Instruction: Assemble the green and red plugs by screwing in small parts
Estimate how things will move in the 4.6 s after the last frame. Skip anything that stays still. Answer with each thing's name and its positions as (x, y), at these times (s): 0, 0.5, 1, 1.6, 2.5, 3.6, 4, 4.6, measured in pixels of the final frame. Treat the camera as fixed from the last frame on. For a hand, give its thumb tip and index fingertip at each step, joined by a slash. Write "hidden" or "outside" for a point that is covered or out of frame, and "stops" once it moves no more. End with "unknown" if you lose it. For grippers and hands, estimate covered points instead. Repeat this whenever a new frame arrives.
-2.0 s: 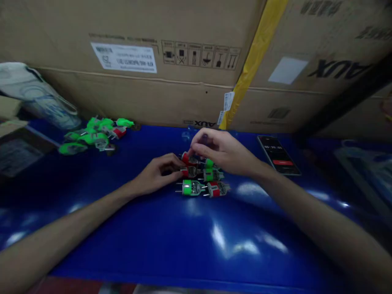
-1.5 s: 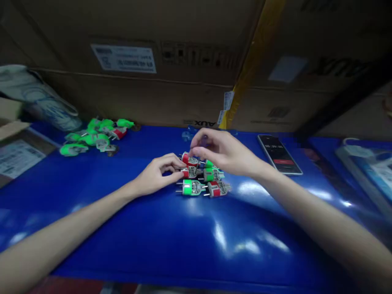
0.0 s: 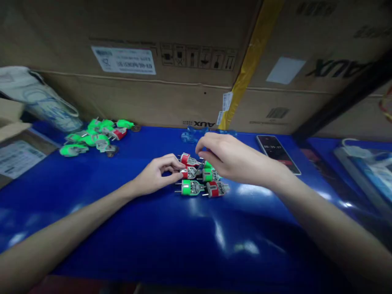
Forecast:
small purple-handled screwdriver: (203, 160) (201, 157) (201, 156) (203, 155) (206, 153) hidden hidden hidden
right hand: (203, 153)/(201, 156) (204, 157)/(198, 161) (201, 161)/(194, 164) (201, 150)/(202, 152) (201, 155)/(200, 156) (194, 168)/(196, 170) (195, 172)/(193, 176) (195, 172)/(192, 175)

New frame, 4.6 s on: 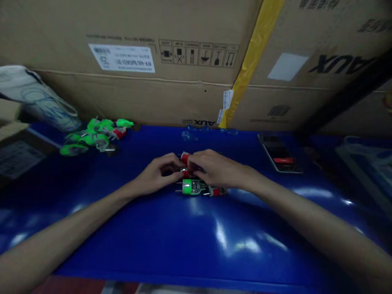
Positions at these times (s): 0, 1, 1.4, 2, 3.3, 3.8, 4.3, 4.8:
small purple-handled screwdriver: hidden hidden (201, 169) (203, 160) stops
left hand: (185, 174)/(185, 171) (184, 174)/(185, 171) (185, 174)/(186, 170) (185, 175)/(189, 169) (185, 178)/(188, 179) stops
right hand: (196, 171)/(193, 174) (198, 172)/(195, 175) (197, 171)/(194, 174) (196, 170)/(192, 167) (189, 176)/(191, 174) (190, 176)/(191, 175) (193, 178)/(190, 174) (195, 174)/(191, 174)

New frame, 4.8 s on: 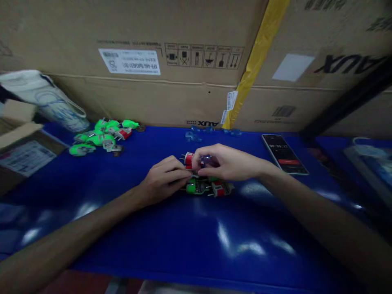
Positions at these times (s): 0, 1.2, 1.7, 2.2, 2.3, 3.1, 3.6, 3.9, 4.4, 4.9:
small purple-handled screwdriver: (207, 161) (223, 162) (234, 158) (259, 159) (260, 160) (259, 164) (258, 166) (258, 166) (261, 145) (212, 157)
left hand: (189, 178)/(192, 178) (189, 178)/(193, 177) (186, 173)/(193, 169) (184, 170)/(190, 166) (185, 170)/(191, 167) (184, 169)/(190, 166) (184, 170)/(190, 167) (185, 170)/(190, 167) (189, 184)/(194, 175) (192, 193)/(195, 185)
right hand: (199, 174)/(195, 173) (208, 167)/(208, 168) (219, 165)/(219, 166) (249, 162)/(248, 165) (250, 162)/(248, 166) (249, 168)/(249, 171) (249, 167)/(249, 173) (250, 166)/(249, 170) (246, 148)/(242, 157) (202, 156)/(206, 163)

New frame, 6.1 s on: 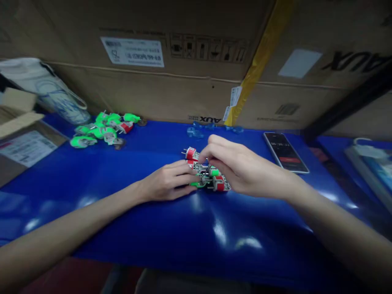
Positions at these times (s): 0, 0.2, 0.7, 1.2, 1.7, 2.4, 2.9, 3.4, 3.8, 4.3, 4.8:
small purple-handled screwdriver: (208, 163) (213, 160) (215, 155) (214, 157) (215, 153) (216, 154) (218, 151) (213, 162) hidden hidden hidden
right hand: (212, 163)/(202, 166) (214, 150)/(213, 156) (214, 155)/(207, 158) (214, 157)/(204, 161) (215, 150)/(213, 152) (213, 149)/(211, 149) (211, 158)/(203, 152) (205, 167)/(208, 169) (204, 173)/(206, 176) (203, 175)/(202, 175) (203, 174)/(202, 176)

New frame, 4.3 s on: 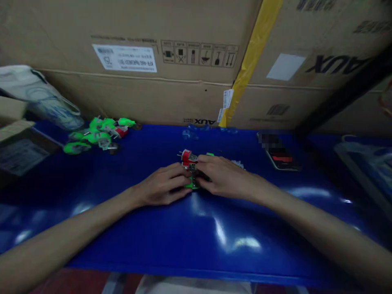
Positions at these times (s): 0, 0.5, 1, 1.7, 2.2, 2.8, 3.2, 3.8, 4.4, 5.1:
small purple-handled screwdriver: hidden hidden (235, 154) (239, 136) (209, 151) (208, 154) (207, 164) hidden hidden (201, 166)
right hand: (198, 177)/(198, 177) (199, 176)/(198, 178) (226, 159)/(227, 160) (228, 139)/(226, 148) (198, 156)/(205, 164) (200, 159)/(203, 165) (206, 156)/(208, 162) (218, 167)/(222, 177) (228, 171)/(219, 176) (205, 155)/(197, 161)

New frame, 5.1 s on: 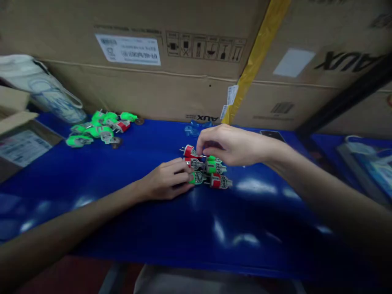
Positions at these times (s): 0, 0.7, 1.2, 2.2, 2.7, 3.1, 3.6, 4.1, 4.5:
right hand: (208, 150)/(200, 157) (206, 161)/(202, 171) (222, 160)/(213, 167) (216, 157)/(210, 160) (211, 159)/(204, 166) (213, 155)/(205, 160) (210, 157)/(202, 160) (209, 152)/(207, 155) (211, 149)/(209, 155)

